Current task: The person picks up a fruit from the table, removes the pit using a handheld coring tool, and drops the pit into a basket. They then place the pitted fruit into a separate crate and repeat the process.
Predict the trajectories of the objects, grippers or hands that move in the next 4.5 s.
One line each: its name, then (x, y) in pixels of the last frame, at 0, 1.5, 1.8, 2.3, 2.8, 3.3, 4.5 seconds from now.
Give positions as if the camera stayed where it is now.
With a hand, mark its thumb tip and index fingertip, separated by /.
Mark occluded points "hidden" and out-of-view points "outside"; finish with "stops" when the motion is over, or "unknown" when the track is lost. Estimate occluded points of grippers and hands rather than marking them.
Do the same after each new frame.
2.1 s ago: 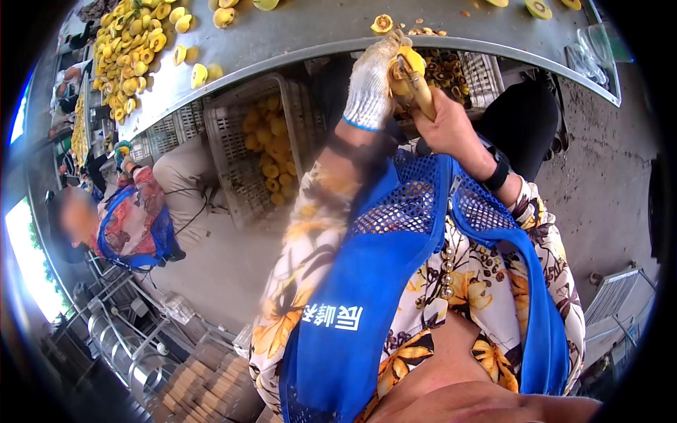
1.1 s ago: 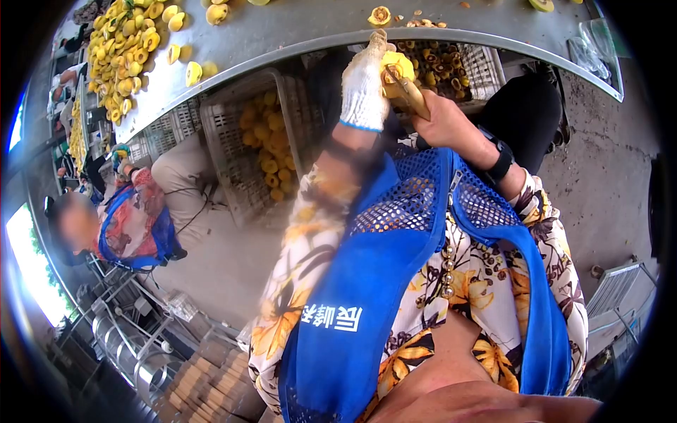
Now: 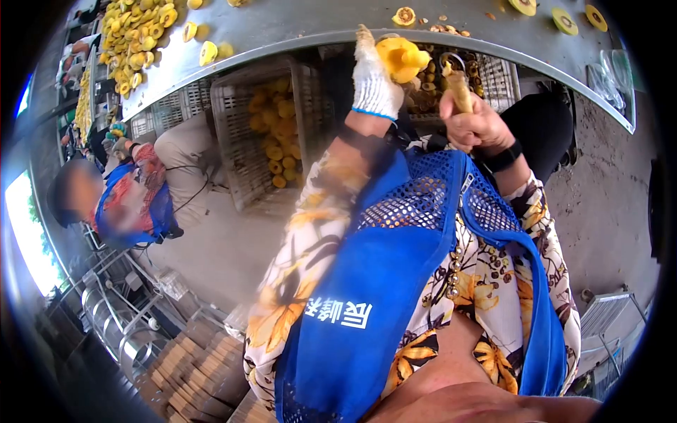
wooden-handled coring tool: (457, 85) (471, 32) (458, 28) (439, 70) (436, 89) (432, 86) (441, 89)
yellow peach half: hidden (410, 27) (427, 38) (415, 46) (419, 62) (428, 56) (403, 44)
left hand: (357, 28)/(399, 40) outside/(426, 12) (394, 2)/(434, 28) (381, 9)/(414, 25) (425, 51)/(432, 32) (422, 32)/(426, 38) (362, 19)/(403, 28)
right hand: (445, 126)/(440, 118) (452, 50)/(459, 24) (434, 43)/(434, 32) (434, 85)/(445, 78) (435, 103)/(442, 96) (423, 107)/(419, 106) (430, 120)/(422, 112)

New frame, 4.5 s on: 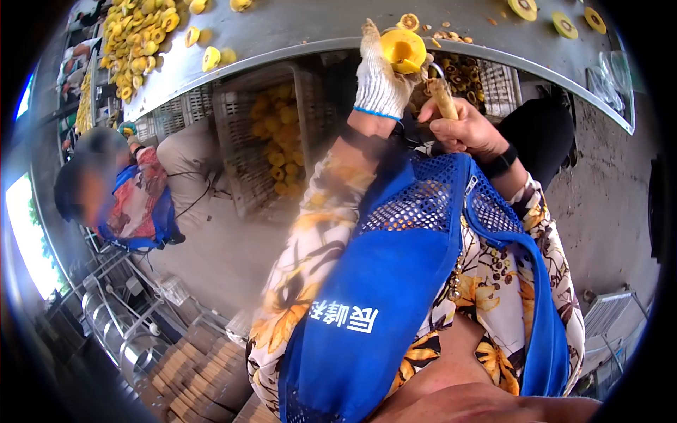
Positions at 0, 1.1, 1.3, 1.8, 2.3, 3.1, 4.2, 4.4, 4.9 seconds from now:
wooden-handled coring tool: (441, 95) (457, 64) (444, 67) (456, 71) (420, 65) (426, 71) (429, 91) (429, 92) (445, 93)
yellow peach half: (403, 51) (306, 104) hidden hidden hidden hidden hidden hidden hidden
yellow peach half: outside outside outside outside (390, 50) (400, 49) (421, 60) (425, 64) (438, 59)
left hand: (363, 26)/(403, 35) (304, 89)/(302, 88) (287, 50)/(276, 49) outside (358, 11)/(399, 22) (363, 15)/(405, 31) (408, 38)/(414, 43) (413, 39)/(419, 43) (413, 32)/(432, 44)
right hand: (431, 126)/(422, 119) (448, 78)/(457, 70) (438, 84)/(450, 77) (449, 92)/(460, 69) (417, 84)/(432, 76) (427, 92)/(435, 88) (423, 117)/(422, 113) (425, 121)/(423, 115) (444, 122)/(437, 114)

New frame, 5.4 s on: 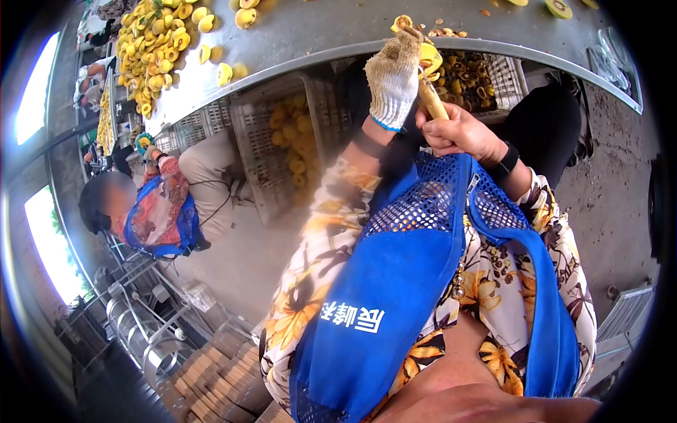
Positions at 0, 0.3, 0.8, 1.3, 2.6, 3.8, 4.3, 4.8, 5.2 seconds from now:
wooden-handled coring tool: (429, 97) (444, 92) (449, 95) (453, 97) (459, 73) (449, 79) (444, 95) (439, 94) (435, 100)
yellow peach half: (427, 59) (407, 56) hidden hidden hidden hidden hidden hidden hidden
yellow peach half: outside outside outside outside (428, 59) (434, 59) (423, 71) (434, 66) (430, 71)
left hand: (410, 41)/(418, 41) (371, 36)/(410, 43) (272, 95)/(275, 101) outside (411, 42)/(420, 36) (427, 55)/(421, 41) (421, 52)/(431, 41) (418, 45)/(423, 45) (412, 46)/(417, 49)
right hand: (426, 129)/(421, 123) (443, 129)/(438, 119) (447, 119)/(447, 115) (446, 115)/(447, 109) (452, 87)/(466, 81) (446, 102)/(457, 91) (440, 110)/(444, 104) (434, 112)/(433, 109) (432, 120)/(427, 114)

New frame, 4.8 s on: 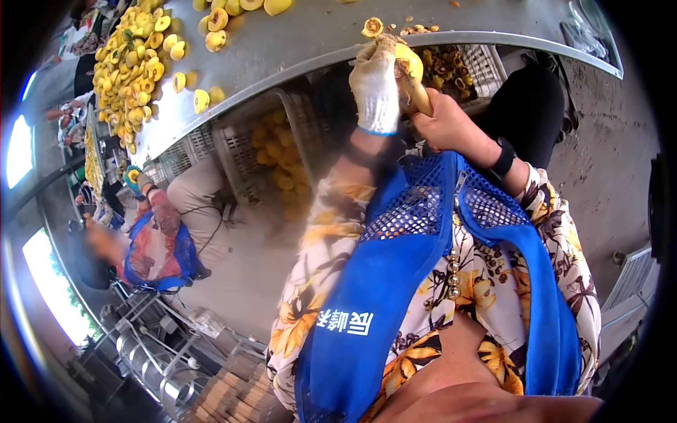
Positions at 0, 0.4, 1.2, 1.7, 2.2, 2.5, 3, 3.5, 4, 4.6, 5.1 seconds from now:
wooden-handled coring tool: (417, 92) (413, 99) (415, 103) (408, 95) (405, 99) (405, 102) (406, 111) (426, 84) (415, 57) (438, 58) (437, 79)
yellow peach half: (407, 65) (404, 70) (411, 79) (400, 66) (403, 70) (403, 73) (405, 78) (372, 72) (312, 103) hidden hidden
left hand: (389, 46)/(394, 45) (383, 47)/(389, 49) (391, 54)/(401, 51) (382, 53)/(390, 49) (388, 49)/(390, 44) (387, 52)/(391, 49) (388, 61)/(393, 57) (340, 61)/(364, 59) (290, 91)/(302, 82) (260, 107)/(253, 110) outside
right hand: (414, 111)/(413, 108) (413, 120)/(407, 114) (411, 129)/(409, 126) (412, 127)/(408, 121) (409, 133)/(401, 125) (408, 136)/(399, 128) (409, 142)/(402, 135) (410, 109)/(409, 102) (401, 78)/(407, 66) (426, 75)/(431, 63) (428, 96)/(435, 76)

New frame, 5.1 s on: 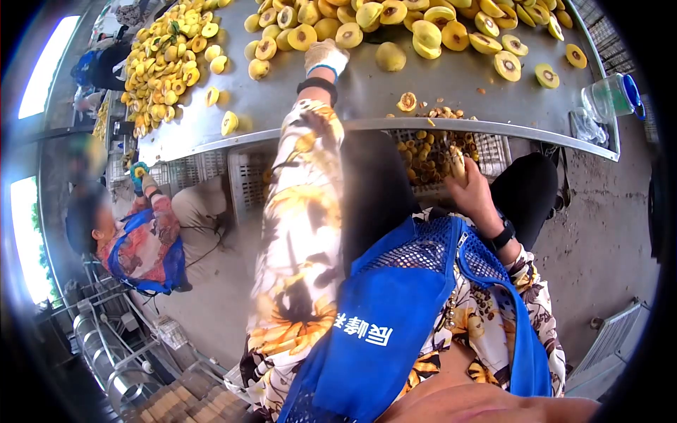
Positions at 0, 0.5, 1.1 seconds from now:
wooden-handled coring tool: (457, 164) (413, 140) (423, 170)
yellow peach half: (327, 49) (389, 125) (406, 152)
left hand: (346, 51)/(332, 46) (362, 97)/(394, 105) (407, 135)/(415, 129)
right hand: (447, 178)/(456, 160) (410, 159)/(424, 152) (424, 186)/(430, 178)

